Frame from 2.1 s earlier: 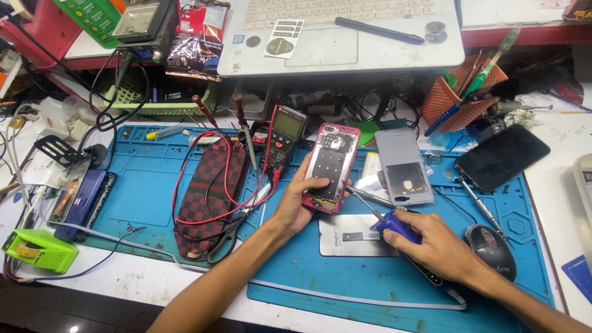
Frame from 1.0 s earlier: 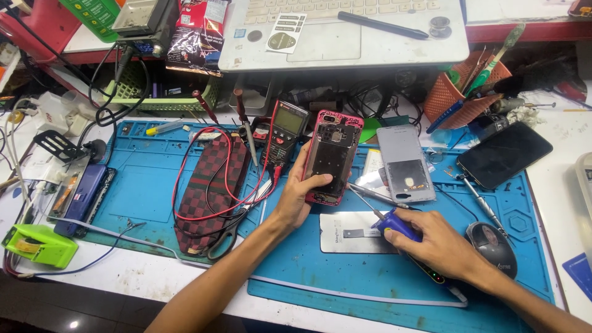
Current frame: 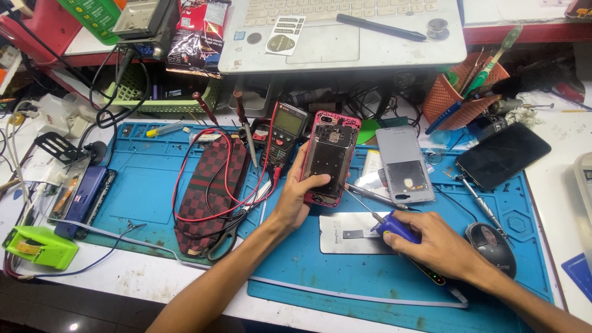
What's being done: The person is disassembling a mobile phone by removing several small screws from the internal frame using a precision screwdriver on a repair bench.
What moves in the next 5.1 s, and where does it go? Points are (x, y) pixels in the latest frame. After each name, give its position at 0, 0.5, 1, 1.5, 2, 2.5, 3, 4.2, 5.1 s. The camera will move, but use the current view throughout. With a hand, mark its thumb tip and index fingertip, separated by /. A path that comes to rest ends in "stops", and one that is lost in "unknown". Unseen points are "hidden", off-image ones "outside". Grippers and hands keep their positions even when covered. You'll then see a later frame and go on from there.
pink phone frame: (330, 158) (330, 159) (332, 160) (330, 158) (329, 158) (329, 159) (331, 161) (330, 160) (320, 148)
left hand: (329, 176)/(322, 140) (330, 177)/(321, 140) (331, 178)/(325, 141) (328, 175)/(321, 140) (327, 175)/(321, 140) (327, 175)/(321, 140) (330, 178)/(324, 141) (330, 176)/(324, 141) (324, 166)/(309, 130)
right hand: (383, 236)/(382, 238) (383, 236)/(381, 233) (383, 235)/(381, 237) (385, 242)/(390, 218) (384, 239)/(386, 219) (384, 240)/(389, 218) (385, 240)/(391, 217) (385, 235)/(388, 218) (386, 230)/(388, 238)

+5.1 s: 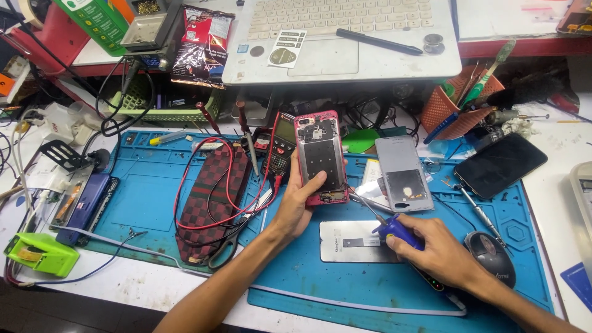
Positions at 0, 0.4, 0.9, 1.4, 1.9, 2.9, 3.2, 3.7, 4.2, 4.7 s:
right hand: (385, 239)/(388, 246) (388, 234)/(388, 241) (388, 234)/(386, 237) (385, 239)/(385, 241) (385, 240)/(381, 235) (385, 239)/(384, 238) (384, 241)/(383, 223) (387, 236)/(385, 236) (386, 237)/(385, 238) (385, 240)/(389, 216)

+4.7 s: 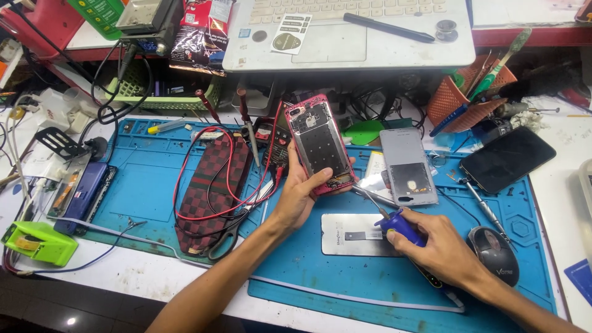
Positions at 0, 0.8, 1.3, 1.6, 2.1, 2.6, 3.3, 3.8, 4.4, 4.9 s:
left hand: (331, 170)/(306, 128) (330, 169)/(304, 128) (322, 162)/(306, 134) (323, 163)/(304, 134) (327, 167)/(306, 135) (325, 165)/(310, 139) (325, 165)/(305, 136) (324, 165)/(306, 137) (326, 166)/(309, 140) (328, 169)/(310, 139)
right hand: (388, 235)/(392, 210) (388, 234)/(385, 228) (397, 226)/(392, 222) (387, 233)/(384, 221) (382, 237)/(384, 241) (384, 237)/(382, 233) (383, 239)/(384, 239) (382, 239)/(383, 236) (381, 241)/(382, 234) (379, 246)/(381, 236)

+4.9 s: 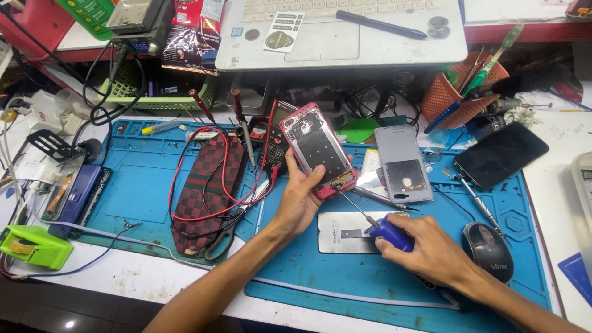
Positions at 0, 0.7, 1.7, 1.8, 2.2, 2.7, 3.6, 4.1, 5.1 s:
pink phone frame: (318, 150) (317, 149) (327, 158) (325, 156) (325, 155) (322, 152) (328, 170) (340, 166) (338, 190)
blue corded electric screwdriver tool: (400, 242) (406, 238) (399, 247) (400, 244) (399, 246) (399, 245) (402, 246) (408, 233) (408, 230)
left hand: (323, 167)/(305, 138) (321, 165)/(313, 133) (325, 176)/(322, 138) (324, 173)/(321, 138) (324, 173)/(319, 135) (324, 171)/(313, 132) (333, 182)/(332, 170) (316, 160)/(325, 157) (338, 202)/(349, 155)
right hand: (375, 244)/(377, 234) (386, 233)/(382, 237) (380, 253)/(379, 228) (379, 248)/(377, 245) (380, 253)/(381, 226) (379, 250)/(381, 225) (382, 243)/(383, 253) (390, 228)/(389, 236) (391, 220)/(389, 231)

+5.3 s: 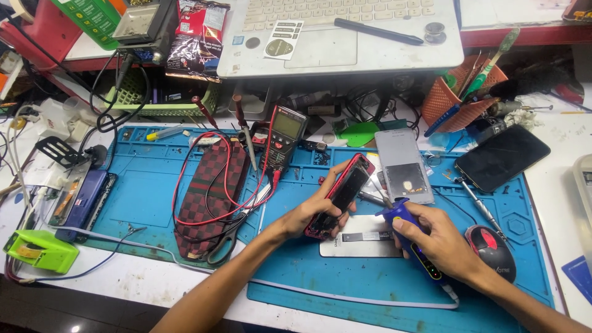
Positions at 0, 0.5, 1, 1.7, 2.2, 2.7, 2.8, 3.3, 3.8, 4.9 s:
right hand: (394, 221)/(388, 228) (393, 221)/(390, 233) (395, 218)/(391, 231) (399, 215)/(395, 230) (392, 222)/(390, 230) (389, 229)/(385, 229) stops

